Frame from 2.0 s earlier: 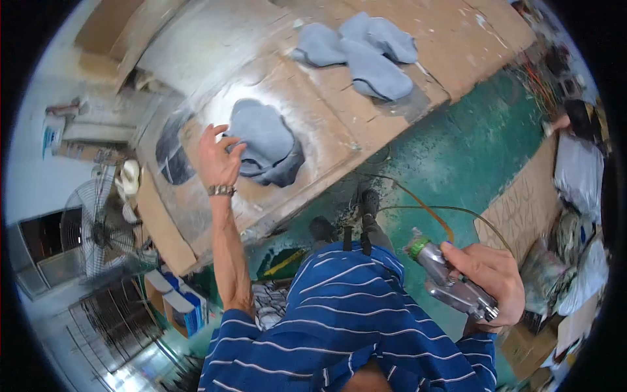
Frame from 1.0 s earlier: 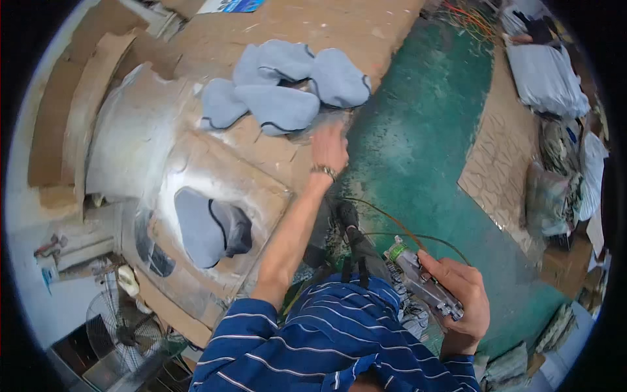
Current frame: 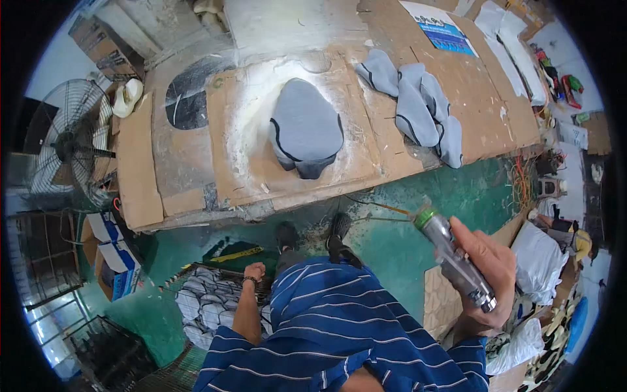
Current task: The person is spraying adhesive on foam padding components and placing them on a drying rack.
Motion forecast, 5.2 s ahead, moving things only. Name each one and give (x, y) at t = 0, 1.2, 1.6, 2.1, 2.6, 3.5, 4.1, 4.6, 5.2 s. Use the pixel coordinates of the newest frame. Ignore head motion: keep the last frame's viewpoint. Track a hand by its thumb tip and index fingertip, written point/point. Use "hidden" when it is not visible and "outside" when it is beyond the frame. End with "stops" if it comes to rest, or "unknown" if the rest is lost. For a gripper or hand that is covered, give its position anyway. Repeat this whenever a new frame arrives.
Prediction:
metal spray gun with green nozzle ring: (455, 259) (371, 356) (420, 322) (468, 273) (465, 264) (459, 280) (464, 289) (483, 274) (485, 286)
gray foam pad with black edging: (306, 122) (310, 120) (309, 122) (307, 122) (307, 122) (307, 122) (307, 122) (307, 122) (327, 112)
left hand: (266, 267)/(268, 266) (289, 131)/(288, 117) (282, 130)/(282, 117) (274, 138)/(280, 120) (249, 170)/(247, 150) (253, 224)/(252, 216) (242, 176)/(238, 165) (284, 146)/(282, 133) (313, 101)/(311, 94)
right hand: (449, 274)/(457, 218) (372, 360)/(378, 322) (415, 331)/(429, 291) (461, 290)/(473, 245) (455, 273)/(469, 228) (456, 297)/(462, 244) (462, 289)/(472, 249) (485, 294)/(481, 247) (477, 300)/(491, 261)

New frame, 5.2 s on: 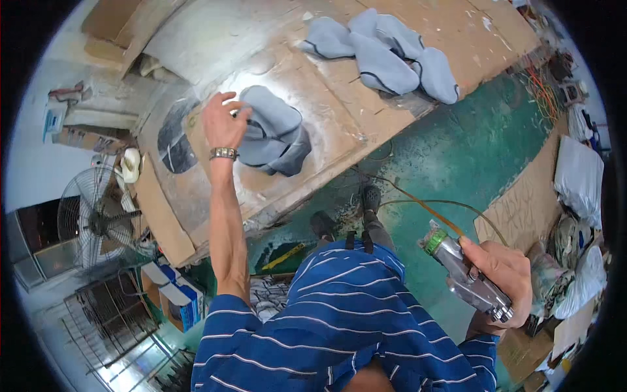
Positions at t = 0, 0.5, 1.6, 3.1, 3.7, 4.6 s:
metal spray gun with green nozzle ring: (466, 274) (471, 253) (268, 304) (387, 331) (408, 264) (372, 313)
gray foam pad with black edging: (270, 112) (356, 65) (352, 86) stops
left hand: (246, 111)/(242, 107) (347, 92)/(335, 79) (280, 240)/(278, 235) (246, 151)/(240, 139) (233, 163)/(222, 152) (253, 215)/(248, 209)
right hand: (461, 291)/(469, 238) (471, 282)/(475, 220) (286, 316)/(242, 259) (393, 342)/(390, 299) (404, 284)/(406, 212) (379, 310)/(361, 259)

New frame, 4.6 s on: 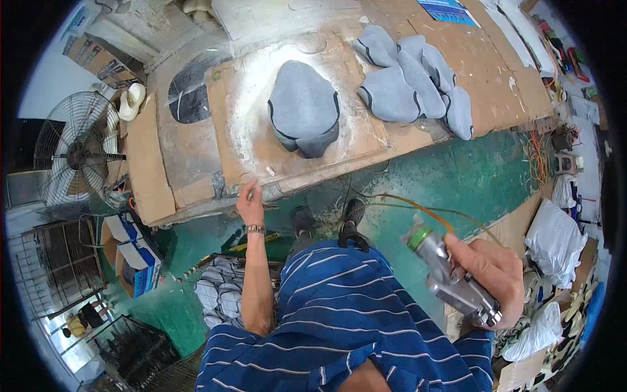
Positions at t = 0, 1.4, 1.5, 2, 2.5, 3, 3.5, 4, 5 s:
metal spray gun with green nozzle ring: (453, 277) (444, 286) (444, 290) (424, 320) (441, 280) (428, 211) (317, 216) (322, 214) (445, 242)
gray foam pad with black edging: (303, 100) (307, 97) (307, 97) (307, 98) (296, 40) (206, 101) (174, 88) (184, 103) (184, 103)
left hand: (258, 187)/(253, 180) (288, 108)/(283, 102) (288, 109)/(283, 102) (290, 110)/(286, 104) (270, 29)/(265, 23) (183, 100)/(177, 96) (157, 103)/(154, 101) (175, 135)/(162, 129) (256, 245)/(258, 237)
right hand: (448, 280)/(461, 224) (444, 300)/(450, 249) (441, 304)/(446, 254) (418, 332)/(441, 285) (441, 299)/(451, 250) (439, 227)/(425, 182) (315, 235)/(315, 184) (319, 240)/(321, 181) (442, 263)/(443, 200)

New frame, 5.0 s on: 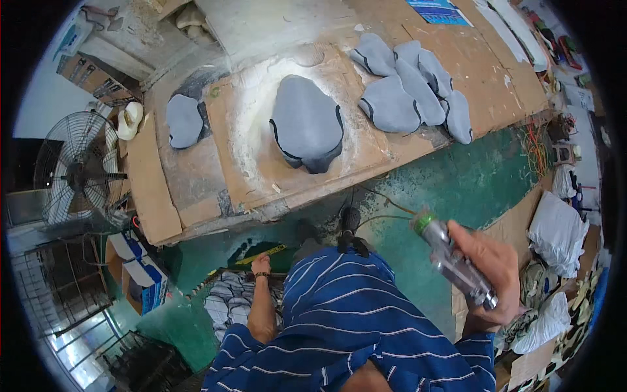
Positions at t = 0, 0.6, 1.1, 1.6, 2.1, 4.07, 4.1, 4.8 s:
metal spray gun with green nozzle ring: (455, 262) (327, 321) (275, 373) (364, 372) (444, 323) (464, 290) (466, 290) (488, 270)
left hand: (264, 259)/(266, 251) (264, 252)/(265, 248) (264, 244)/(265, 241) (250, 168)/(250, 160) (287, 141)/(277, 127) (249, 194)/(245, 187) (249, 192)/(245, 185) (270, 145)/(257, 131)
right hand: (452, 279)/(453, 225) (339, 330)/(322, 278) (284, 378)/(269, 347) (360, 376)/(367, 349) (438, 334)/(453, 294) (457, 289)/(475, 243) (457, 290)/(475, 244) (480, 280)/(492, 236)

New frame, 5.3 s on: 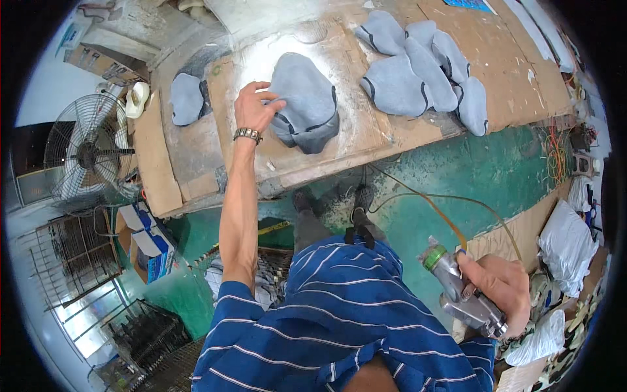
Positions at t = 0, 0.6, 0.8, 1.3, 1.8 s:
metal spray gun with green nozzle ring: (462, 292) (347, 292) (299, 274) (273, 258) (381, 275)
gray foam pad with black edging: (304, 93) (159, 66) (110, 92) (129, 133) (117, 144)
left hand: (279, 104)/(274, 99) (162, 62)/(157, 58) (122, 91)/(116, 89) (159, 134)/(148, 139) (244, 211)/(245, 208)
right hand: (462, 297)/(470, 251) (344, 316)/(350, 253) (297, 300)/(300, 238) (279, 279)/(266, 222) (371, 297)/(385, 227)

